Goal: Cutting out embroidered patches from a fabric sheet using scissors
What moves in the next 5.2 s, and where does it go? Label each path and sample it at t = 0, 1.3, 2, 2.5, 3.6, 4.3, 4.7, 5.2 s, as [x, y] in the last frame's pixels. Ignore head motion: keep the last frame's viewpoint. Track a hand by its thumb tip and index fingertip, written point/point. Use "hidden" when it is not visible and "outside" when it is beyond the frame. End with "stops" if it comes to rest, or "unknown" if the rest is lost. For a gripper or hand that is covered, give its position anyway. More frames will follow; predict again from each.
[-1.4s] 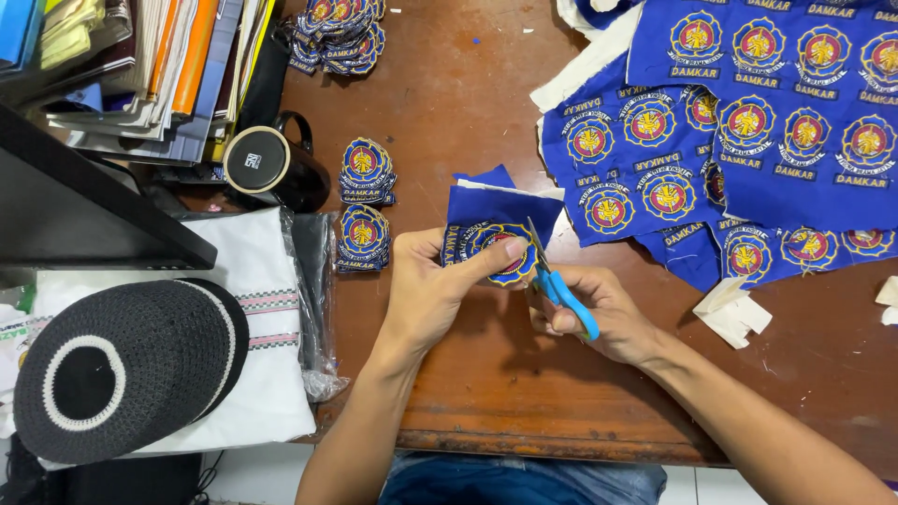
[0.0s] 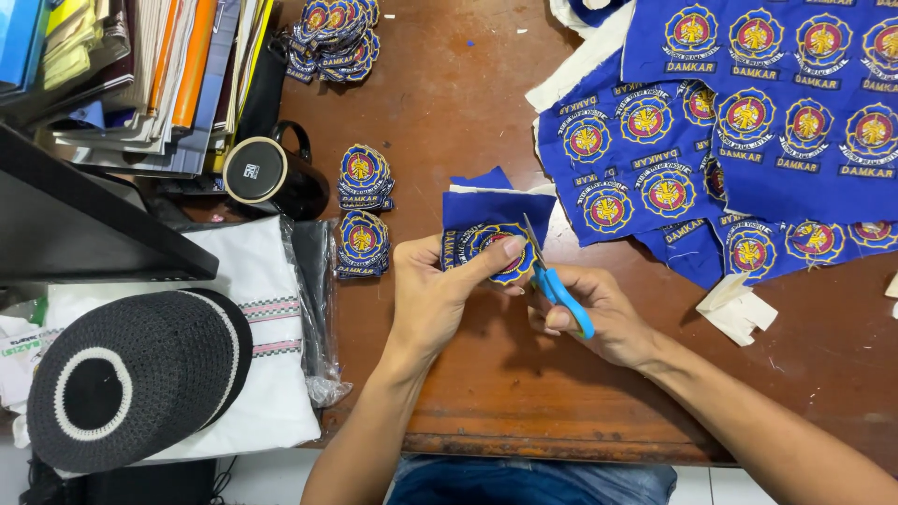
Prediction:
blue fabric piece with one embroidered patch: [494, 233] [496, 231] [493, 234] [489, 237] [478, 242] stops
left hand: [520, 245]/[507, 246] [523, 244]/[513, 243] [520, 249]/[507, 244] [514, 253]/[503, 249] [493, 263]/[484, 259] [499, 274]/[490, 263] [489, 257]/[481, 255] [490, 261]/[481, 259]
right hand: [542, 318]/[551, 317] [544, 313]/[553, 313] [528, 317]/[547, 316] [527, 322]/[546, 317] [530, 331]/[551, 324] [537, 337]/[555, 328] stops

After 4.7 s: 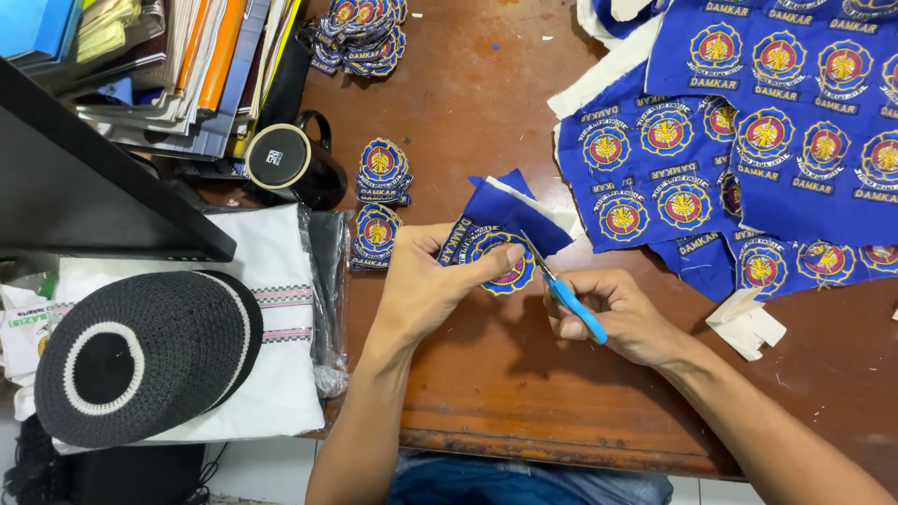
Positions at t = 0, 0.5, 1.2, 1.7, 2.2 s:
left hand: [512, 255]/[503, 252] [512, 259]/[503, 256] [515, 262]/[508, 258] [529, 257]/[519, 255] [529, 249]/[518, 253]

